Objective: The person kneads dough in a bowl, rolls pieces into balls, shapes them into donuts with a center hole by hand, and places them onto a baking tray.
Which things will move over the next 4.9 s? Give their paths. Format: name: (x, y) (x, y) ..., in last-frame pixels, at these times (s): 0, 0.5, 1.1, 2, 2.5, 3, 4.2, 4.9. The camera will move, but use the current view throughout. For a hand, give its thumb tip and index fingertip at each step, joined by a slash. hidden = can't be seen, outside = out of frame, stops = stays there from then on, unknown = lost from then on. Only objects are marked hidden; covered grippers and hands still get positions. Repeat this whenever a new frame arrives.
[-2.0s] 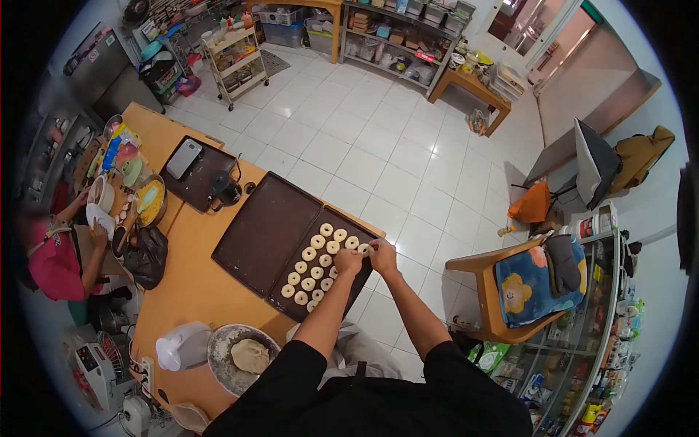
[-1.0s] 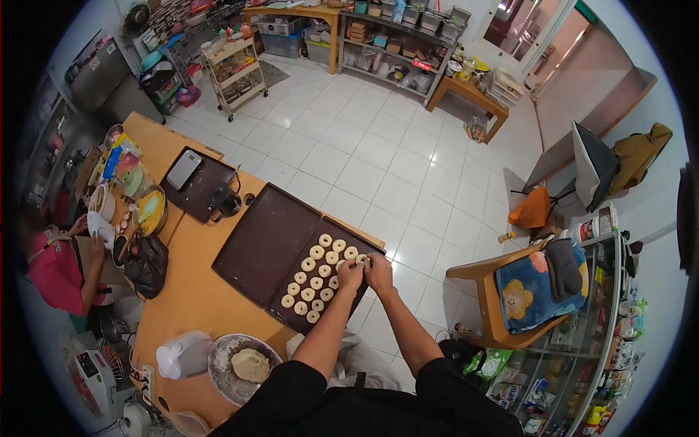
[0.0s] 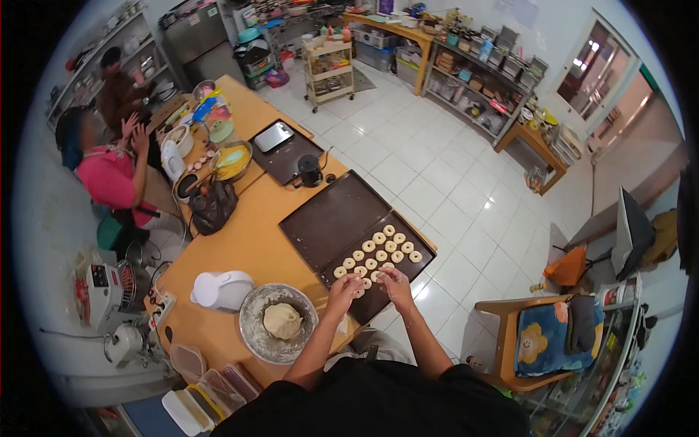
large lump of dough: (282, 320) (282, 320) (284, 319) (284, 310) (289, 314) (292, 311) (290, 314) (299, 323)
left hand: (356, 276)/(361, 272) (296, 299)/(300, 295) (267, 330)/(263, 325) (292, 342)/(273, 321) (243, 332)/(240, 328) (258, 341)/(257, 339) (253, 343)/(253, 337) (254, 342)/(252, 336)
right hand: (380, 271)/(379, 267) (323, 291)/(322, 287) (272, 330)/(265, 318) (293, 338)/(273, 314) (267, 309)/(275, 310) (266, 320)/(280, 327) (270, 322)/(265, 301) (282, 347)/(295, 343)

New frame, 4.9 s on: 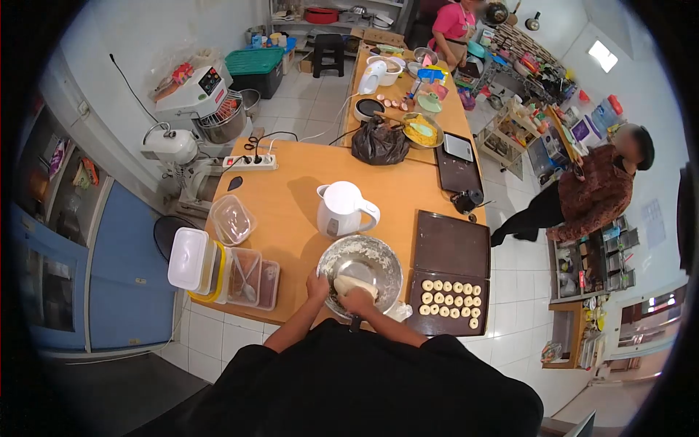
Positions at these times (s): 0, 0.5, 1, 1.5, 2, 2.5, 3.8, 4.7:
right hand: (339, 295)/(348, 301) (338, 285)/(350, 288) (343, 285)/(346, 290) (345, 272)/(337, 290) (344, 272)/(333, 285) (360, 292)/(366, 268) (369, 282)/(370, 282) (369, 288)/(368, 280)

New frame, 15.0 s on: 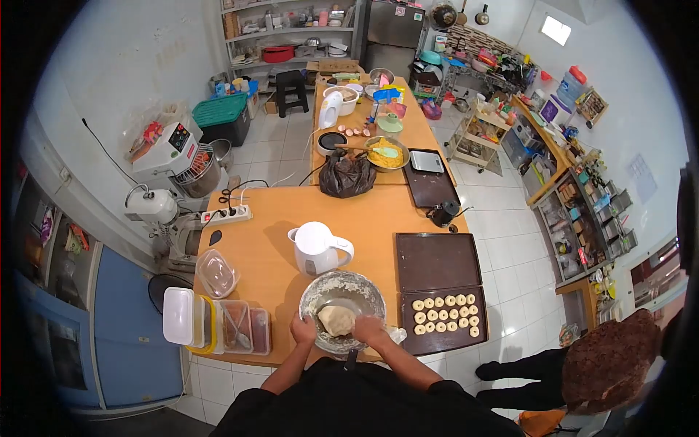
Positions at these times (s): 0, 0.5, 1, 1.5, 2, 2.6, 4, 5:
large lump of dough: (336, 320) (336, 319) (338, 319) (337, 319) (333, 322) (330, 325) (311, 337) (311, 337)
small piece of dough: hidden hidden hidden hidden hidden (349, 312) (338, 299) (332, 285)
left hand: (307, 312)/(303, 309) (306, 312)/(303, 309) (306, 312)/(303, 310) (307, 313)/(304, 310) (306, 311)/(303, 309) (307, 311)/(302, 308) (332, 276)/(340, 262) (333, 291)/(330, 272)
right hand: (355, 323)/(360, 323) (359, 323)/(359, 322) (364, 329)/(364, 329) (350, 302)/(350, 305) (347, 296)/(346, 295) (350, 305)/(346, 306) (338, 275)/(356, 251) (338, 291)/(341, 279)

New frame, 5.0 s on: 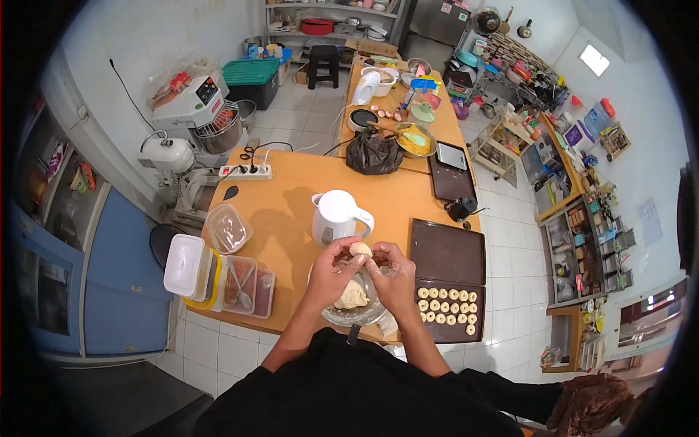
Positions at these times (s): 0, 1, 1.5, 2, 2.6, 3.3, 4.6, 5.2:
small piece of dough: (360, 251) (354, 271) (321, 250) (320, 250) (324, 261) (320, 266) (351, 282) hidden
left hand: (360, 257)/(360, 238) (355, 271)/(355, 260) (329, 252)/(328, 244) (316, 243)/(328, 235) (313, 234)/(326, 234) (317, 241)/(324, 233) (335, 263)/(345, 235) (313, 254)/(338, 234)
right hand: (367, 257)/(371, 246) (361, 273)/(363, 259) (376, 291)/(371, 284) (352, 289)/(354, 287) (348, 306)/(352, 302) (344, 308)/(348, 300) (350, 264)/(354, 232) (327, 277)/(344, 239)

